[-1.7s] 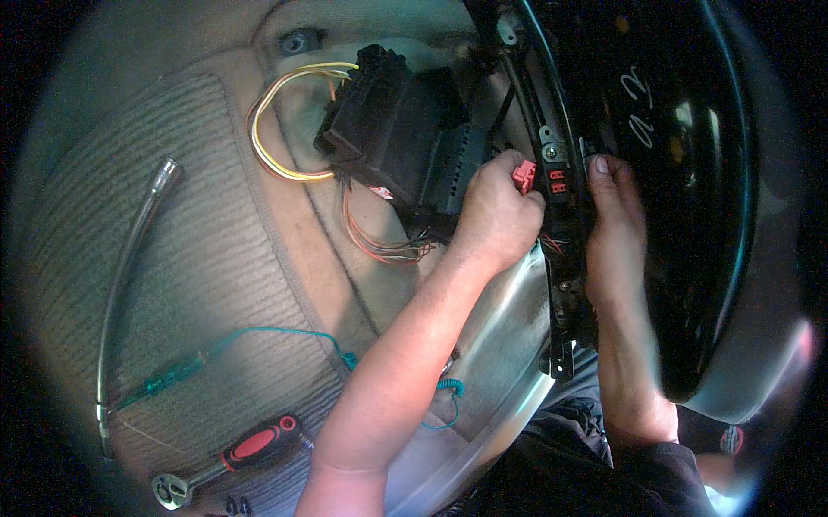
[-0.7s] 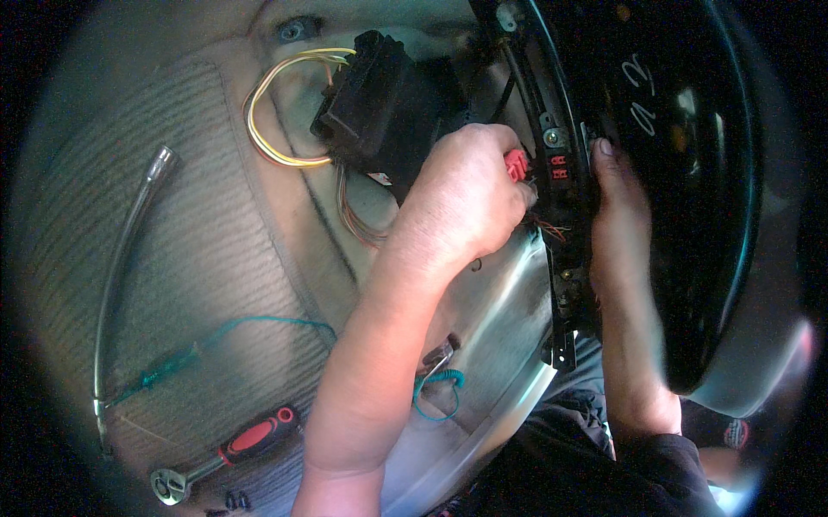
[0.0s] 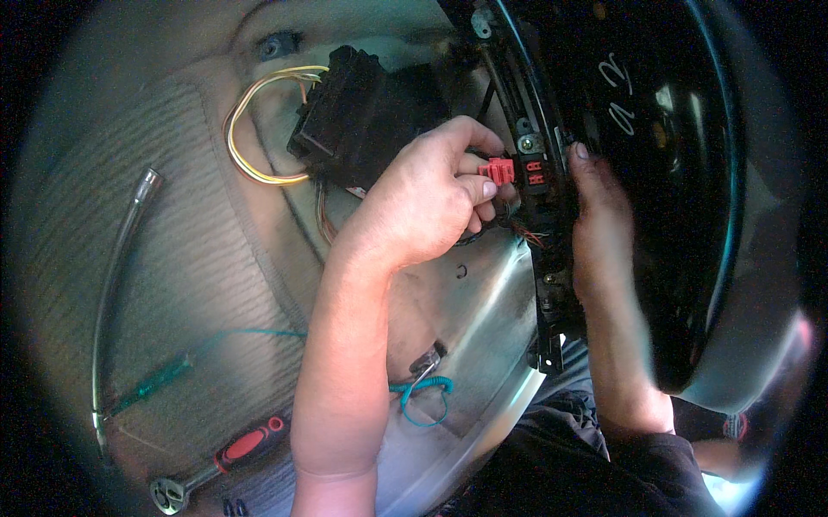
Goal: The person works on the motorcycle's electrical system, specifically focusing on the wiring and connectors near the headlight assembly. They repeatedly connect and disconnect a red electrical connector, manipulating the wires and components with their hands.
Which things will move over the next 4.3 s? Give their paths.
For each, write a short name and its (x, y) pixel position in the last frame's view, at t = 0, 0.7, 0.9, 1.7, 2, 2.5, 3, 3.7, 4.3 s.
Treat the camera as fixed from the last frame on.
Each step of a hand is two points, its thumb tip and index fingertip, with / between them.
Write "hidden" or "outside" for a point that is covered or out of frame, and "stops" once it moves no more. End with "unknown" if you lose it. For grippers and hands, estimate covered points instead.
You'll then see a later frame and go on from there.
red plastic connector plug: (498, 171) (530, 174) (525, 184) (514, 168) (528, 181) (541, 191) (504, 163) (540, 185) (532, 182)
left hand: (496, 183)/(507, 161) (529, 183)/(507, 181) (527, 194)/(512, 185) (505, 182)/(507, 155) (519, 200)/(517, 174) (529, 201)/(527, 180) (508, 164)/(513, 163) (534, 166)/(517, 173) (527, 189)/(513, 187)
right hand: (583, 142)/(550, 152) (583, 145)/(554, 152) (584, 147)/(556, 154) (573, 152)/(558, 150) (581, 152)/(559, 150) (581, 154)/(556, 154) (581, 150)/(552, 154) (578, 157)/(559, 157) (572, 162)/(557, 161)

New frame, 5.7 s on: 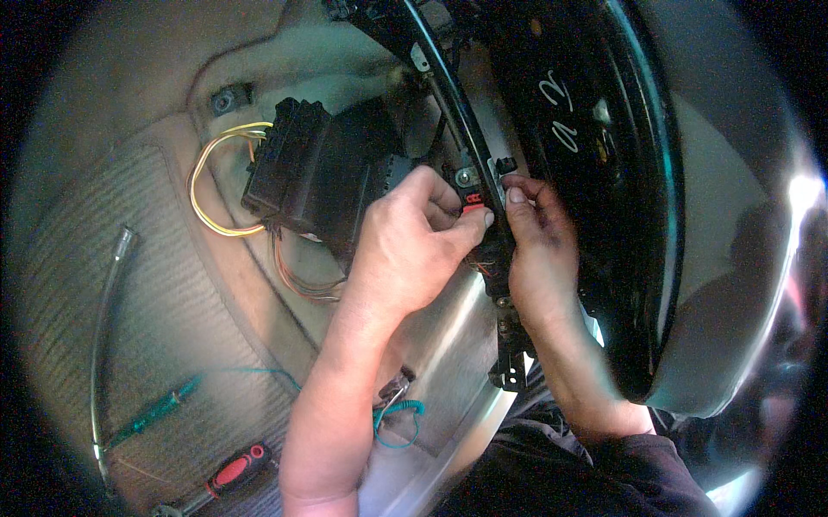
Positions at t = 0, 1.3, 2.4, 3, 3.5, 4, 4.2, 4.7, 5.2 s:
red plastic connector plug: (474, 209) hidden (440, 187) (445, 186) (450, 188) (467, 211) (473, 212) (475, 214) (471, 201)
left hand: (475, 216)/(451, 214) (477, 213)/(453, 218) (450, 206)/(431, 196) (451, 194)/(439, 177) (465, 203)/(445, 177) (468, 233)/(465, 204) (469, 231)/(468, 202) (475, 223)/(469, 202) (459, 212)/(459, 192)
right hand: (513, 192)/(502, 186) (514, 191)/(504, 185) (518, 189)/(507, 182) (510, 172)/(483, 176) (508, 158)/(476, 172) stops

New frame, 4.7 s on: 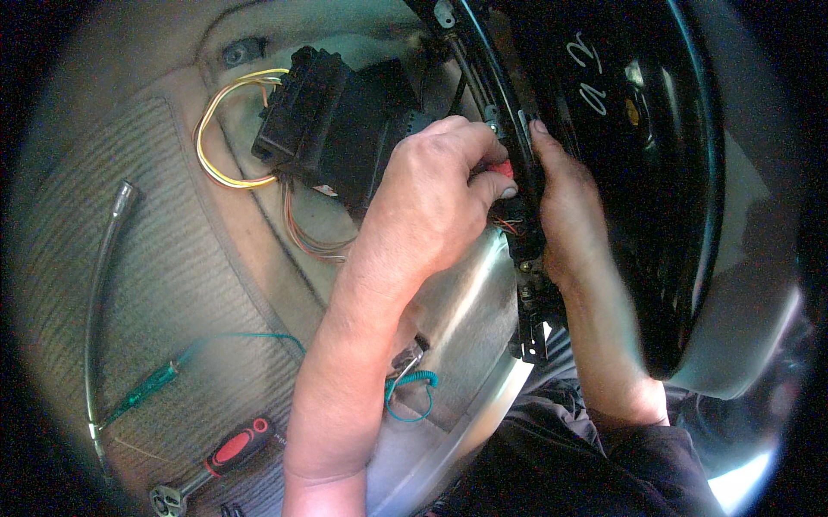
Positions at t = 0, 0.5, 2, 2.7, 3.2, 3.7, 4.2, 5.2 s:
red plastic connector plug: (501, 169) (496, 156) (461, 156) (451, 157) (456, 156) (457, 157) (450, 159) (447, 161)
left hand: (500, 179)/(494, 157) (484, 167)/(483, 146) (486, 170)/(476, 143) (479, 164)/(469, 129) (486, 170)/(476, 132) (489, 171)/(480, 138) (489, 163)/(483, 132) (486, 160)/(481, 135)
right hand: (535, 122)/(507, 133) (533, 117)/(504, 128) (536, 124)/(512, 127) (550, 124)/(517, 136) (552, 128)/(538, 130) (534, 166)/(542, 143) (522, 408)/(511, 394) (535, 377)/(537, 370)

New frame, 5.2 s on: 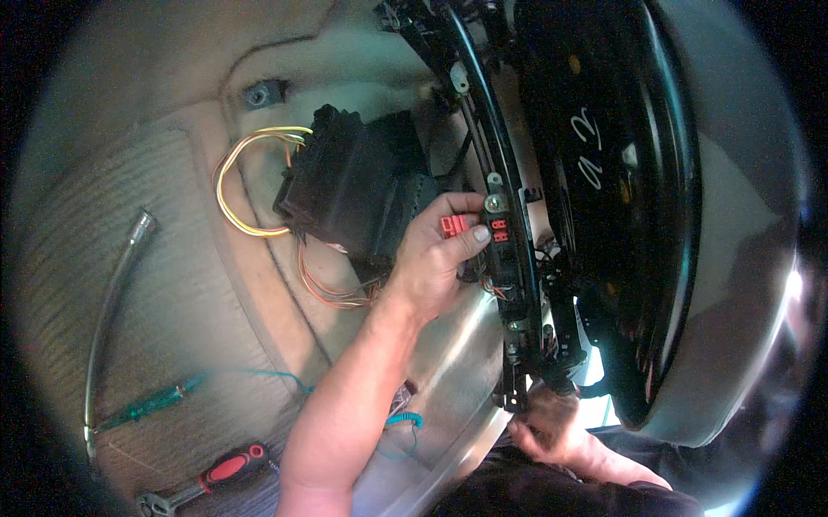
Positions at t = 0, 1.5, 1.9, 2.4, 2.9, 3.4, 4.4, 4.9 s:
red plastic connector plug: (453, 226) (456, 219) (457, 221) (482, 236) (474, 223) (471, 225) (473, 224) (478, 219)
left hand: (489, 230)/(486, 202) (479, 224)/(474, 204) (484, 226)/(483, 203) (486, 242)/(484, 230) (486, 227)/(487, 218) (484, 233)/(489, 223) (491, 241)/(499, 220) (487, 237)/(499, 214)
right hand: (515, 425)/(517, 419) (516, 253)/(537, 203) (516, 250)/(537, 206) (516, 248)/(541, 198) (510, 252)/(512, 219) (509, 252)/(508, 217) (510, 248)/(511, 218) (512, 251)/(517, 210)

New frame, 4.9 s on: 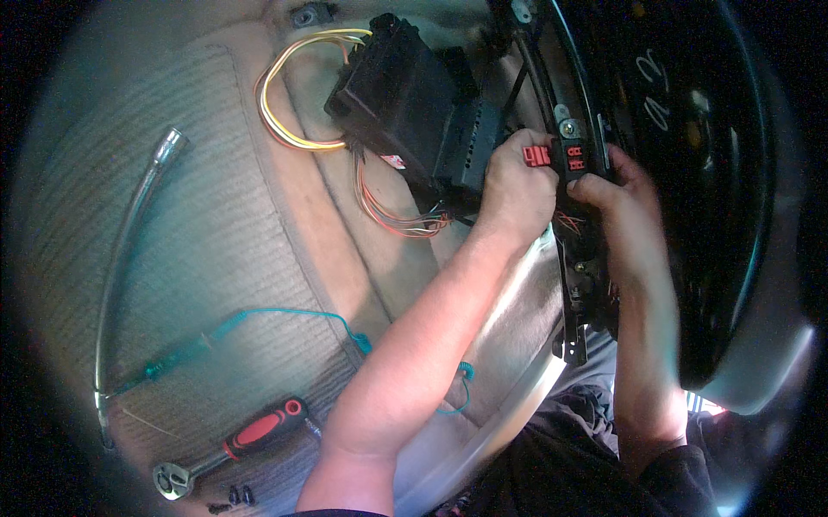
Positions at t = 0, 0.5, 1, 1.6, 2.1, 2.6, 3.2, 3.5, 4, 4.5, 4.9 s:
red plastic connector plug: (537, 155) (542, 157) (523, 156) (531, 154) (527, 165) (536, 156) (537, 157) (535, 160) (521, 164) (529, 160) (533, 171)
red wired connector socket: (574, 158) (574, 158) (574, 158) (574, 158) (574, 158) (574, 158) (574, 158) (574, 158) (572, 159) (563, 156) (556, 153)

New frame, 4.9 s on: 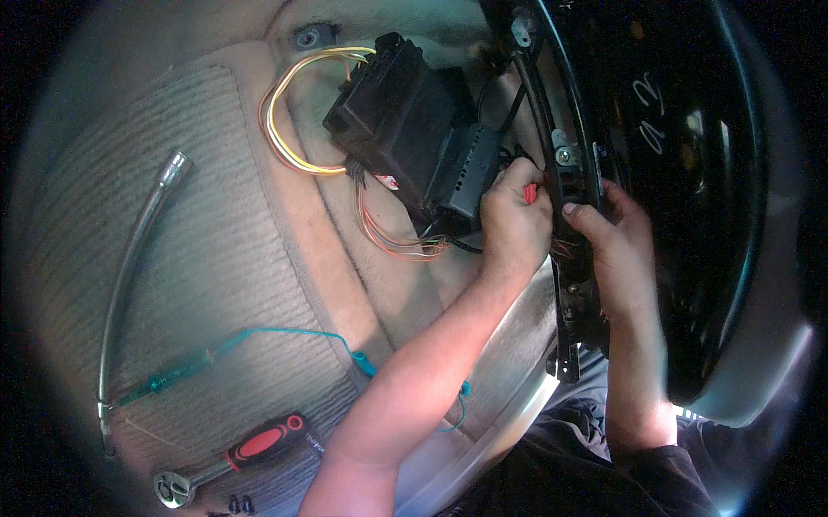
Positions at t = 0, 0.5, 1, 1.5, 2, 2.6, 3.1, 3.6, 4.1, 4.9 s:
red plastic connector plug: (530, 193) (519, 190) (528, 210) (521, 190) (522, 186) (528, 172) (528, 171) (528, 168) (527, 163) (523, 177)
red wired connector socket: (553, 178) (545, 174) (536, 185) (545, 173) (547, 187) (568, 182) stops
left hand: (536, 193)/(540, 181) (546, 186)/(544, 183) (538, 200)/(530, 169) (547, 188)/(545, 159) (541, 190)/(547, 169) (546, 187)/(559, 159) (539, 180)/(555, 160) (541, 170)/(552, 160) (546, 172)/(553, 156) (534, 175)/(549, 161)
right hand: (572, 209)/(568, 181) (571, 203)/(564, 183) (550, 192)/(561, 173) (564, 207)/(569, 178) (564, 211)/(568, 177) (560, 209)/(570, 171) (555, 210)/(566, 174) (557, 209)/(561, 173) (556, 204)/(565, 170) (556, 277)/(613, 204)

